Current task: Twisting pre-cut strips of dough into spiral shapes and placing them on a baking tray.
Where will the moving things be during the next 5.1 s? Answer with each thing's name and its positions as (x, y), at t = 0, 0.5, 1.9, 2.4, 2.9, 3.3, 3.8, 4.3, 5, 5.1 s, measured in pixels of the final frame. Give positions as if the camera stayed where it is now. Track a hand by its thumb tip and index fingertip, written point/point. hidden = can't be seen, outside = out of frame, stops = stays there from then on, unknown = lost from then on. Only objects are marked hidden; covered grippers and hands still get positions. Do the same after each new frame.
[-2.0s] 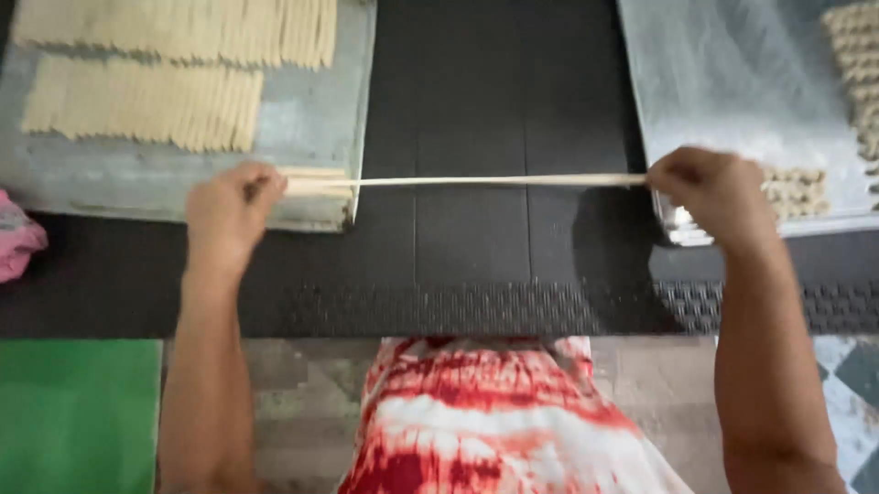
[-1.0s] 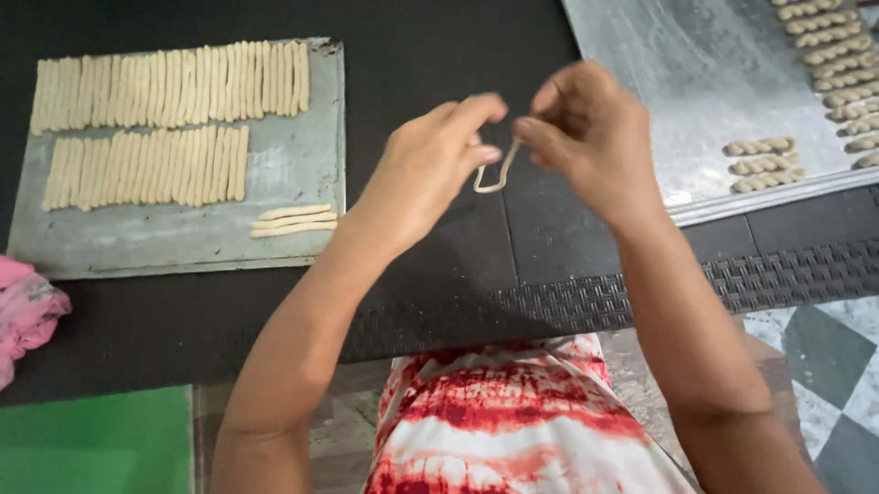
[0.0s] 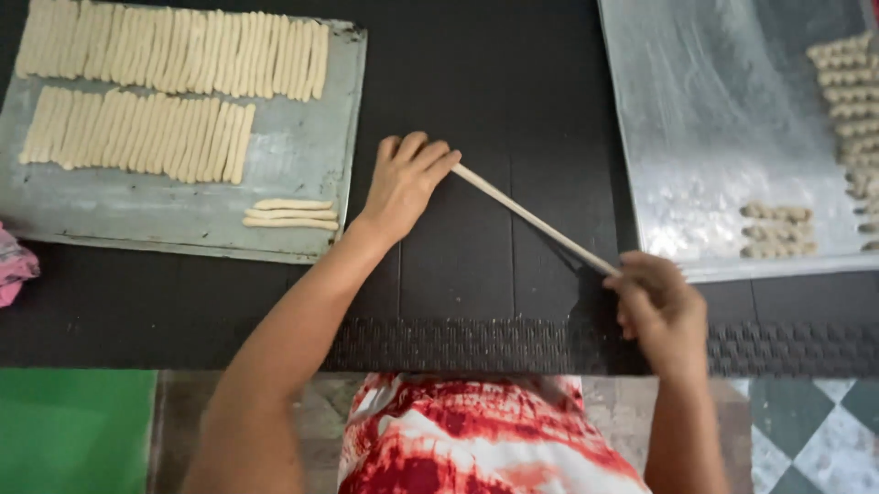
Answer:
pale dough strip: (533, 220) (539, 254) (571, 247) (542, 286) (529, 263) (549, 286) (573, 277) (682, 245) (783, 194) (783, 188)
left hand: (442, 164)/(454, 158) (500, 182)/(492, 123) (559, 155)/(570, 106) (427, 249)/(450, 236) (523, 255)/(530, 249) (557, 294)/(550, 268) (573, 269)/(578, 261) (650, 248)/(659, 241) (746, 198)/(741, 189) (752, 200)/(756, 180)
right hand: (617, 283)/(621, 260) (606, 304)/(630, 270) (621, 304)/(641, 269) (634, 328)/(661, 299) (545, 254)/(547, 221) (557, 282)/(577, 235) (574, 255)/(583, 233) (711, 249)/(712, 236) (812, 189)/(815, 188) (803, 185)/(816, 170)

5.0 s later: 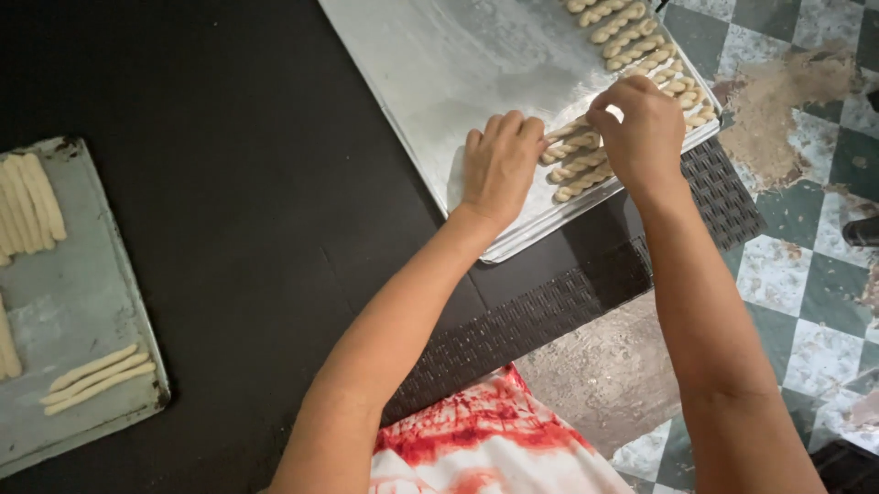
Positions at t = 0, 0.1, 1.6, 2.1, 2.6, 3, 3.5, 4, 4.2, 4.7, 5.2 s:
pale dough strip: (93, 366) (93, 366) (197, 329) (367, 286) (283, 288) (266, 277) (272, 275) (319, 289) (320, 246) (358, 253) (371, 284)
left hand: (543, 145)/(533, 139) (539, 152)/(535, 131) (156, 377)/(195, 336) (208, 385)/(218, 376) (68, 380)/(81, 401) (23, 391)/(43, 409) (225, 305)/(221, 279) (289, 300)/(285, 300) (264, 288)/(263, 291) (237, 256)/(243, 248) (296, 231)/(259, 182)
right hand: (594, 111)/(596, 109) (580, 115)/(583, 97) (158, 332)/(149, 302) (503, 216)/(508, 202) (466, 199)/(462, 205) (472, 174)/(470, 176) (276, 265)/(261, 252) (357, 284)/(350, 242) (347, 261)/(343, 255) (452, 278)/(455, 257) (445, 315)/(441, 278)

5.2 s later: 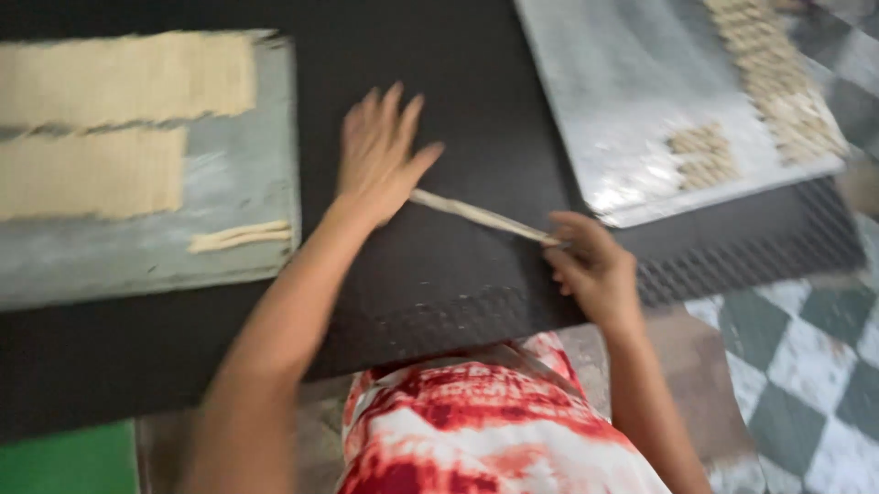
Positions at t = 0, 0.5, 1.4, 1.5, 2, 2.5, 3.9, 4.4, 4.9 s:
pale dough strip: (481, 217) (480, 241) (480, 216) (475, 232) (444, 242) (483, 246) (717, 96) hidden hidden
pale dough strip: (240, 232) (240, 232) (240, 232) (240, 232) (240, 232) (240, 232) (240, 232) (240, 232) (189, 240)
left hand: (437, 148)/(417, 100) (370, 246)/(389, 221) (401, 219)/(387, 164) (385, 248)/(377, 207) (409, 228)/(409, 203) (481, 231)/(478, 221) (659, 130)/(650, 125) (565, 175)/(583, 146) (370, 327)/(383, 313)
right hand: (551, 253)/(556, 218) (543, 276)/(545, 255) (556, 240)/(561, 210) (557, 248)/(564, 220) (482, 223)/(473, 197) (484, 224)/(486, 181) (726, 105)/(742, 98) (605, 142)/(608, 142) (220, 232)/(199, 233)

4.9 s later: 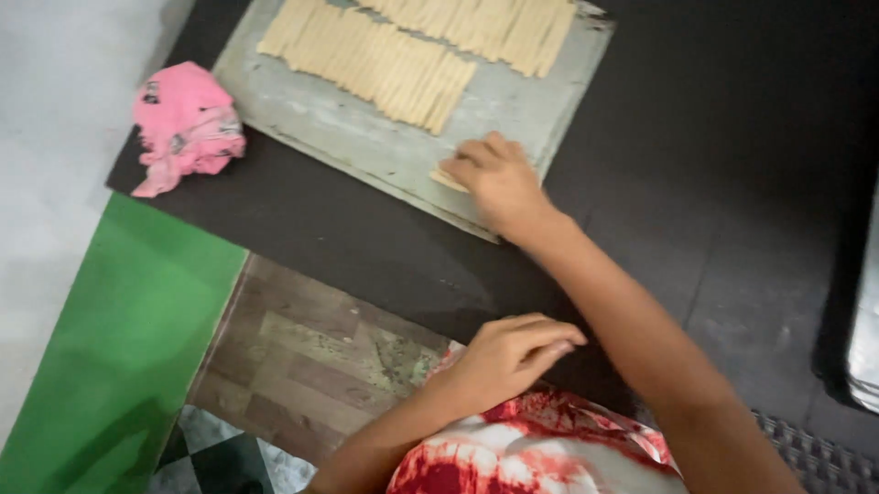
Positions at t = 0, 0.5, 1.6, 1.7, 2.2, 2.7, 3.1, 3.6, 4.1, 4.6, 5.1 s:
pale dough strip: (446, 172) (446, 174) (813, 366) (723, 344) (770, 303) (832, 376) (818, 345) (806, 317) (742, 291) (706, 366) (767, 279)
left hand: (566, 345)/(583, 339) (504, 315)/(518, 304) (533, 243)/(544, 229) (533, 228)/(527, 229) (477, 190)/(457, 214) (786, 309)/(810, 279) outside (701, 248)/(715, 242) (655, 190)/(674, 180) (607, 308)/(643, 251) (674, 186)/(692, 178)
right hand: (461, 174)/(444, 165) (442, 182)/(455, 171) outside outside outside (786, 288)/(835, 272) (799, 316)/(769, 289) outside (798, 399)/(808, 374) (769, 450)/(793, 435) (784, 369)/(802, 356)

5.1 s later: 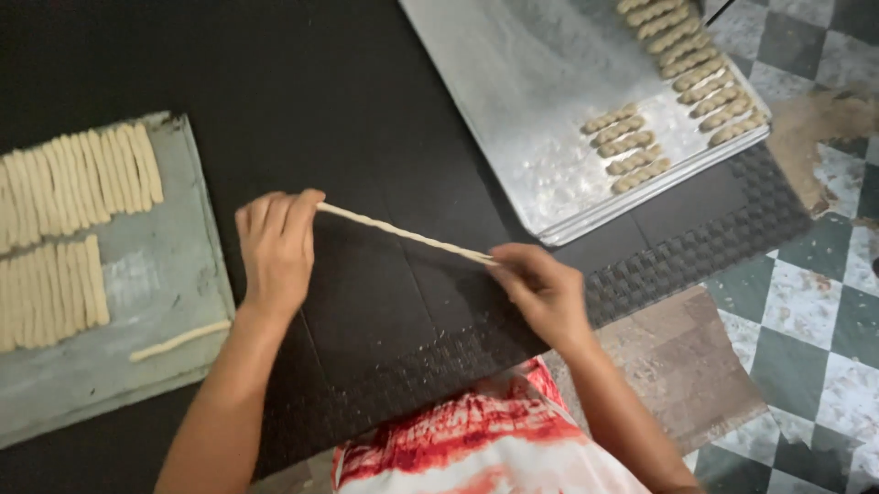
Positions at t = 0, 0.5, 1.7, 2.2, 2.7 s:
pale dough strip: (405, 235) (418, 235) (398, 300) (414, 300) (504, 220)
left hand: (316, 208)/(320, 194) (365, 139)/(341, 104) (387, 300)/(395, 291) (413, 301)/(407, 299) (491, 238)/(492, 216)
right hand: (496, 268)/(495, 251) (490, 276)/(483, 251) (414, 293)/(404, 259) (419, 311)/(439, 282) (540, 201)/(541, 194)

